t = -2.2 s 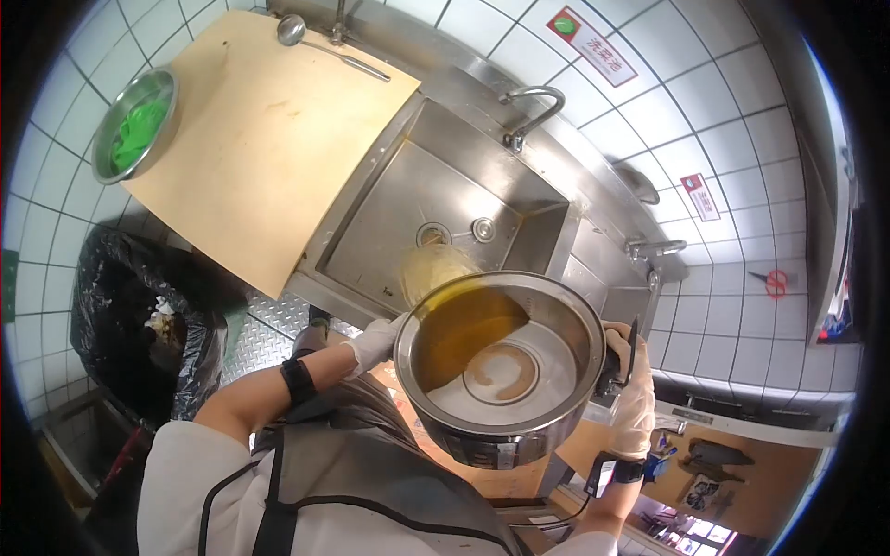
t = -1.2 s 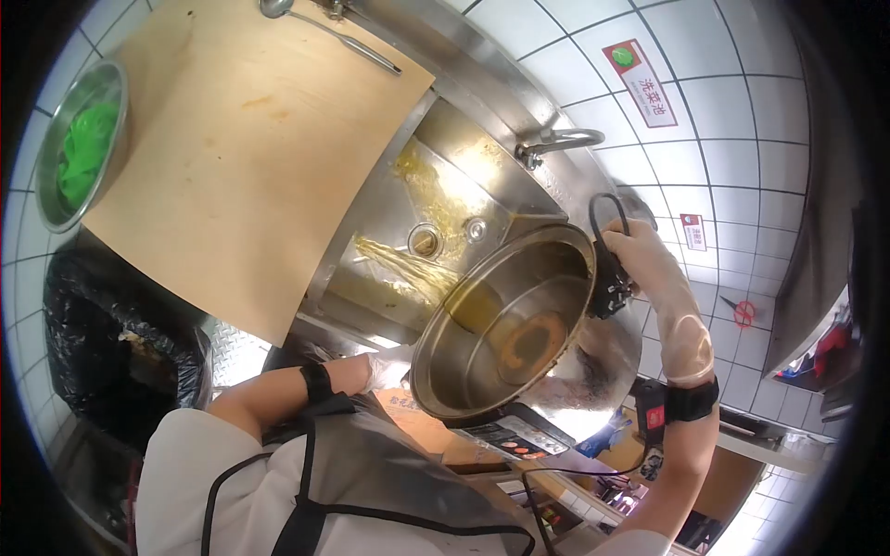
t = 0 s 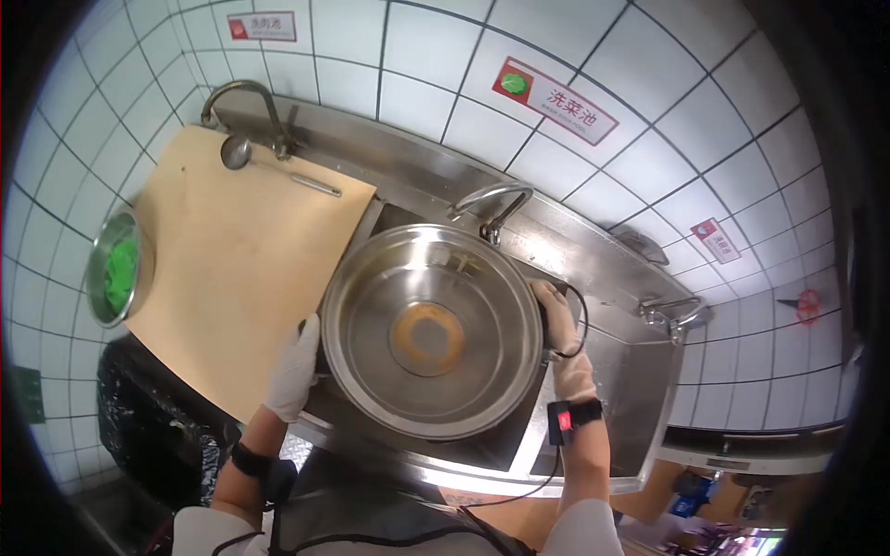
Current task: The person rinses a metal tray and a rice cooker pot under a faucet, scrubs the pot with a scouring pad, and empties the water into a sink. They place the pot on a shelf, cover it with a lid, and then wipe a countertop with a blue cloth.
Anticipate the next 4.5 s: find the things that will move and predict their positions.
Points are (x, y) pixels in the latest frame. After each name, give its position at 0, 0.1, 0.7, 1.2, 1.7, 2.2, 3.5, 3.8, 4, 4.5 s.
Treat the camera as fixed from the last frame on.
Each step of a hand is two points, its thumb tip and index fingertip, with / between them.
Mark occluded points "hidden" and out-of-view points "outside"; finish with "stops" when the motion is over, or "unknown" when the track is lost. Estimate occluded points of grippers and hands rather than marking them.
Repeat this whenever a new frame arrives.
steel electric cooker pot: (431, 331) (421, 312) (414, 294) (418, 296) (421, 295) (430, 310) (417, 315) (419, 314) (418, 314) (430, 305)
black power cord with plug: (577, 334) (543, 306) (521, 269) (522, 269) (522, 265) (537, 277) (511, 284) (512, 283) (514, 285) (528, 286)
left hand: (315, 319)/(330, 323) (312, 308)/(327, 308) (311, 311)/(320, 304) (322, 324)/(326, 322) (329, 333)/(331, 328) (361, 344)/(350, 344) (361, 351)/(324, 359) (363, 350)/(334, 354) (361, 350)/(334, 354) (364, 338)/(347, 340)
right hand: (538, 286)/(525, 283) (513, 264)/(504, 254) (493, 255)/(488, 234) (496, 273)/(492, 246) (499, 272)/(495, 246) (527, 298)/(524, 279) (499, 303)/(503, 287) (492, 280)/(491, 269) (488, 264)/(482, 263) (512, 297)/(509, 282)

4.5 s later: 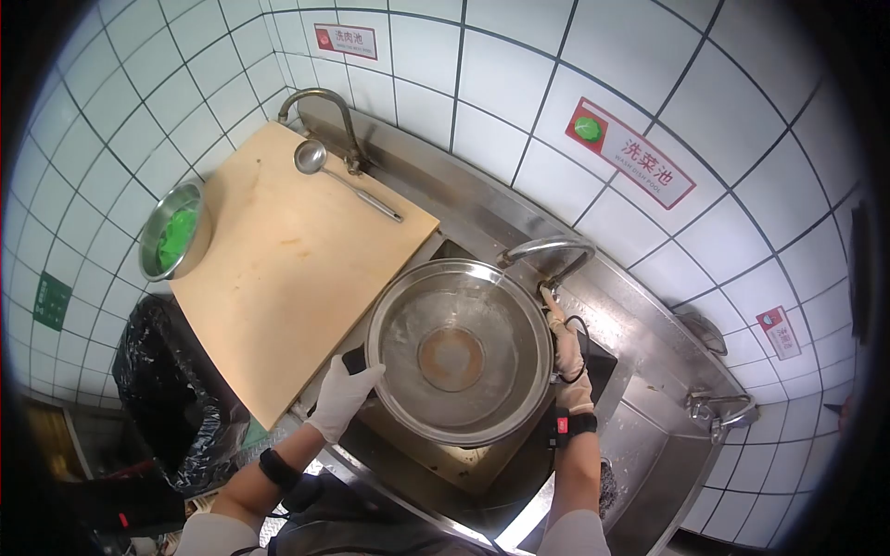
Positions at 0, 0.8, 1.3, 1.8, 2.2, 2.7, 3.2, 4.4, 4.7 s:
steel electric cooker pot: (459, 352) (409, 390) (332, 379) (268, 337) (271, 333) (266, 334) (272, 332) (381, 368) (442, 404)
black power cord with plug: (574, 354) (541, 448) (481, 436) (366, 376) (510, 363) (530, 340) (488, 371) (462, 505) (490, 536)
left hand: (380, 367)/(365, 364) (304, 374)/(302, 351) (228, 352)/(238, 346) (192, 324)/(198, 317) (191, 308)/(198, 305) (188, 307)/(197, 306) (190, 309)/(197, 306) (307, 348)/(308, 328) (383, 363)/(365, 352)
right hand: (555, 363)/(556, 346) (536, 389)/(529, 376) (461, 363)/(458, 354) (373, 314)/(368, 312) (533, 330)/(532, 319) (546, 308)/(541, 306) (495, 327)/(489, 322) (449, 422)/(494, 410) (493, 471)/(555, 454)

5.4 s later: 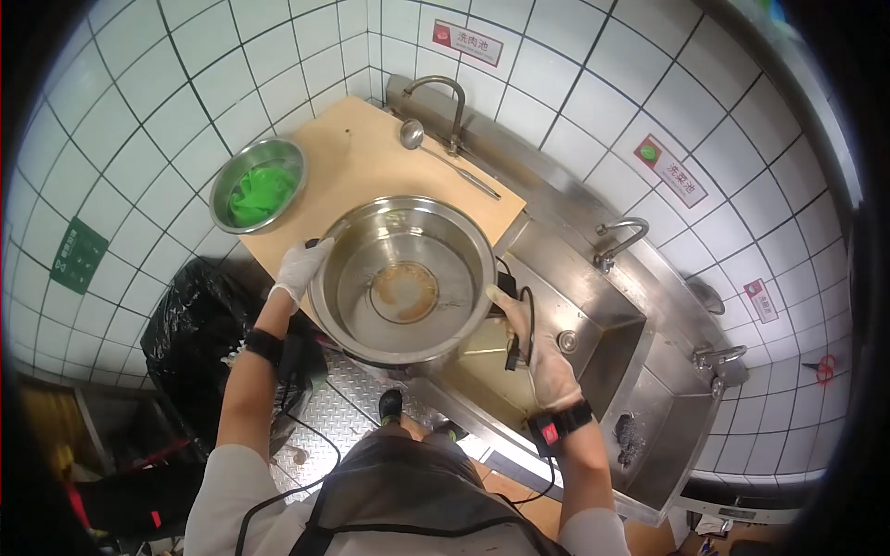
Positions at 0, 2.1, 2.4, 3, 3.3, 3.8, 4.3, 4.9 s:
steel electric cooker pot: (403, 284) (375, 248) (375, 248) (375, 248) (374, 246) (377, 247) (381, 245) (380, 240)
steel wool scouring pad: (629, 438) (631, 450) (593, 475) (351, 208) (356, 236) (340, 191) (356, 214) (334, 240)
black power cord with plug: (516, 347) (478, 350) (403, 346) (264, 290) (276, 256) (286, 248) stops
left hand: (331, 240)/(321, 245) (463, 355)/(472, 351) (351, 363)/(361, 354) (274, 306)/(283, 306) (294, 271)/(294, 278) (307, 270)/(299, 258) (310, 272)/(302, 255) (315, 271)/(306, 255)
right hand: (492, 289)/(492, 298) (639, 440)/(638, 441) (617, 449)/(614, 445) (398, 227)/(372, 203) (338, 273)/(326, 262) (342, 203)/(346, 179) (360, 186)/(374, 174) (337, 204)/(347, 195)

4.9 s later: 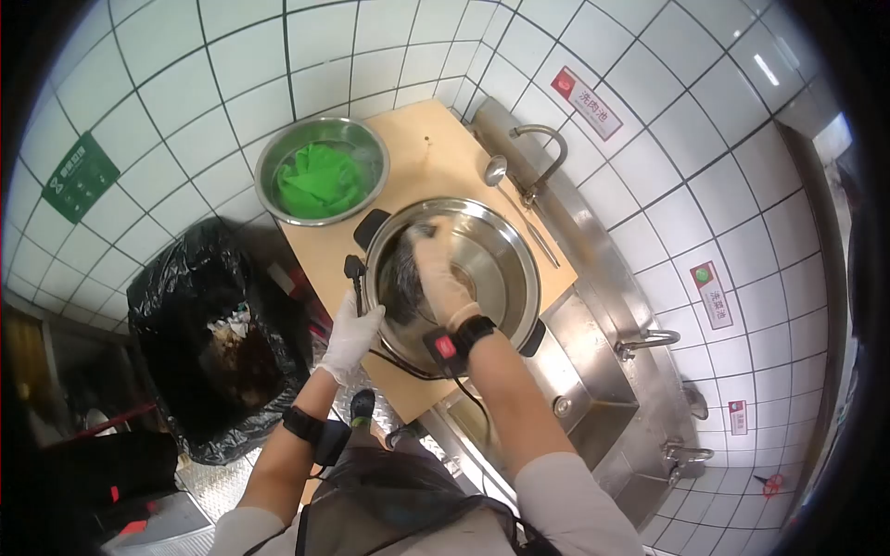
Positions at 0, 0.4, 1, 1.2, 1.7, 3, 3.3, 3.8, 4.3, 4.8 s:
steel wool scouring pad: (405, 271) (392, 287) (463, 328) (440, 300) (448, 230) (395, 261) (402, 305) (472, 313) (409, 319) (493, 300)
right hand: (415, 231)/(430, 224) (391, 263)/(400, 244) (467, 339)/(444, 335) (456, 310)/(443, 290) (462, 236)/(458, 225) (383, 269)/(396, 237) (401, 320)/(388, 303) (473, 343)/(454, 341) (387, 297)/(388, 286) (512, 335)/(507, 338)

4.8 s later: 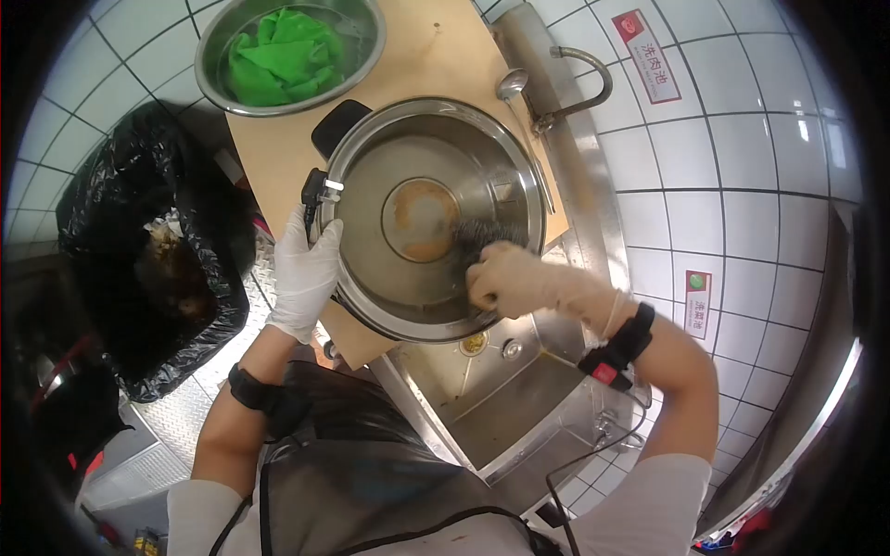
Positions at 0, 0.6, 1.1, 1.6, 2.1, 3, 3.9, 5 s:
steel wool scouring pad: (485, 252) (482, 216) (494, 210) (418, 240) (456, 252) (369, 258) (398, 171) (520, 221)
right hand: (499, 301)/(493, 303) (499, 273)/(474, 268) (506, 264)/(489, 260) (358, 255)/(346, 232) (455, 265)/(462, 209) (373, 223)/(362, 197) (385, 177)/(396, 141) (495, 270)/(482, 251)

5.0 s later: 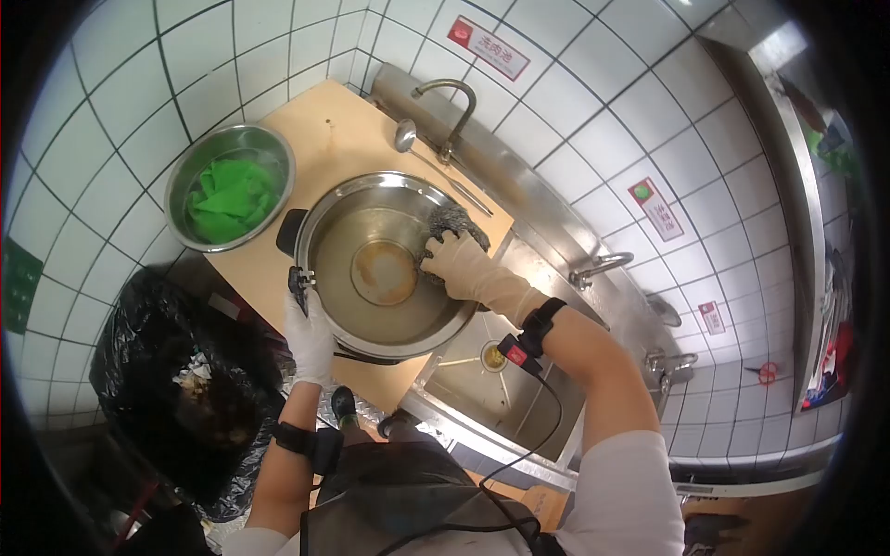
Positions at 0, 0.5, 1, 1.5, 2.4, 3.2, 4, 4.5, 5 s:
steel wool scouring pad: (452, 234) (377, 313) (579, 262) (605, 299) (622, 327) stops
black power cord with plug: (299, 282) (296, 283) (269, 275) (248, 270) (271, 281) (263, 277) (298, 308) (354, 425) (392, 481)
left hand: (310, 289)/(304, 275) (315, 288)/(308, 274) (291, 285)/(279, 271) (266, 276)/(255, 266) (293, 289)/(276, 281) (279, 269)/(281, 261) (301, 278)/(302, 274) (348, 403)/(334, 391) (388, 467)/(363, 451)
right hand: (448, 278)/(432, 269) (372, 334)/(350, 311) (598, 278)/(604, 241) (523, 430)/(517, 416) (590, 329)/(592, 320) (489, 294)/(492, 279) (477, 361)/(478, 359) (478, 368)/(485, 367) (477, 369)/(485, 366)

